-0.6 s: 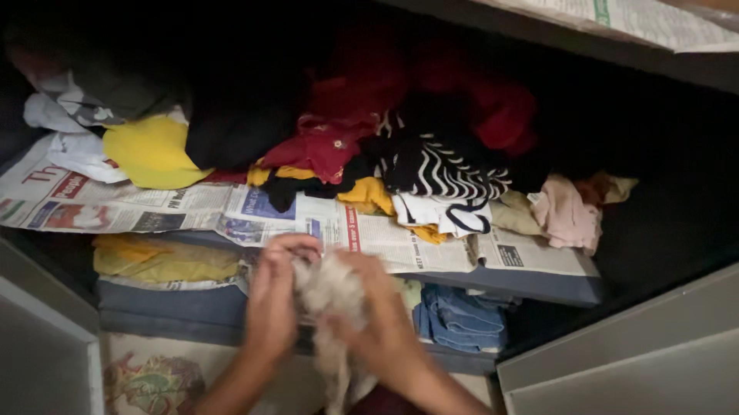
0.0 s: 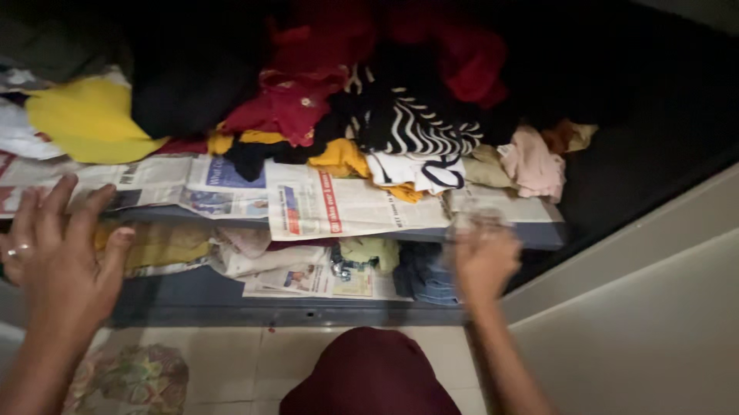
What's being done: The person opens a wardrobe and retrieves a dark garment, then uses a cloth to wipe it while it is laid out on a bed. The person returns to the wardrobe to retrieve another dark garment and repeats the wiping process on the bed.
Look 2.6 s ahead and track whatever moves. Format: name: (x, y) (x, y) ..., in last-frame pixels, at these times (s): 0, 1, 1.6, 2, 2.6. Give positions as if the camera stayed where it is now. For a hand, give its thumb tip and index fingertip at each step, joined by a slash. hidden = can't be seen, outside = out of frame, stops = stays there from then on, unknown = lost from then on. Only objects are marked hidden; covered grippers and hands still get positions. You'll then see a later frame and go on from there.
crumpled off-white wiping cloth: (480, 227) (220, 216) (122, 327) (137, 374) (170, 399)
left hand: (120, 233)/(101, 195) outside outside outside (48, 339)/(30, 299)
right hand: (463, 233)/(484, 215) (241, 238)/(211, 228) (161, 352)/(133, 341) (165, 388)/(134, 372) (147, 268)/(123, 252)

